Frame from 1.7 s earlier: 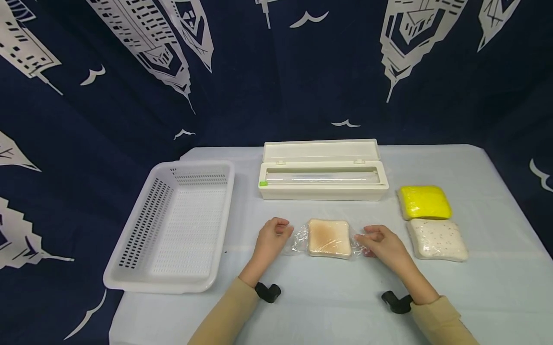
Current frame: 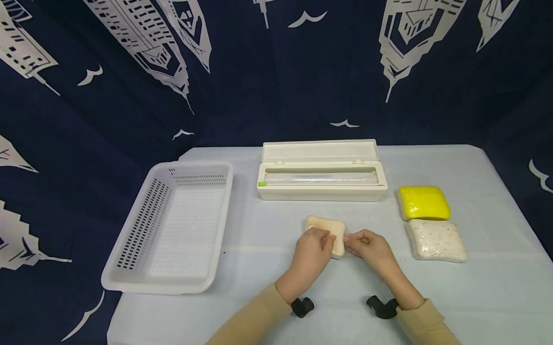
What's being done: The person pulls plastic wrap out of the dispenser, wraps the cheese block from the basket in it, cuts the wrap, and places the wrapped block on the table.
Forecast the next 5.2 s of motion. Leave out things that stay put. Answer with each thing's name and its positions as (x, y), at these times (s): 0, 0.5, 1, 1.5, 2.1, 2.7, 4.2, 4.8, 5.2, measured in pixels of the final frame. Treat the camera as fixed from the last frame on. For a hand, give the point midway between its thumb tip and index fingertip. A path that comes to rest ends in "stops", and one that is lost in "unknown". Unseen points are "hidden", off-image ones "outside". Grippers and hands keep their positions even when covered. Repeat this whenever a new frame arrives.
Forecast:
left hand: (337, 236) (348, 259) (320, 229) (315, 229) (316, 232) (316, 232) (308, 225) (310, 220) (312, 228)
right hand: (352, 241) (352, 239) (353, 239) (353, 239) (358, 232) (331, 249) (353, 227) (349, 221) (348, 227)

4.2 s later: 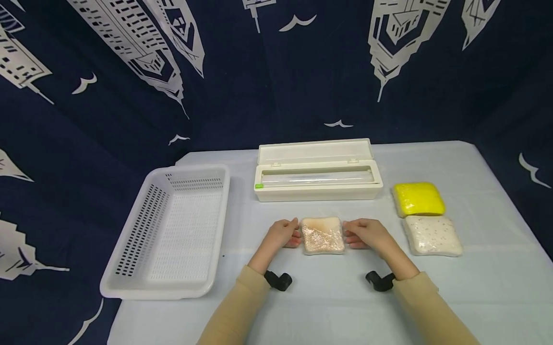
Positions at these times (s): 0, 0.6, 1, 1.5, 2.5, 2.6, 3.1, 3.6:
speckled white cheese block with a toasted side, in plastic wrap: (323, 236) (322, 233) (322, 232) (322, 246) (322, 247) (322, 247) (323, 248) (409, 266)
left hand: (305, 225) (308, 221) (310, 228) (310, 254) (292, 231) stops
right hand: (350, 226) (346, 220) (345, 226) (347, 250) (338, 244) (336, 245) (337, 246) (415, 263)

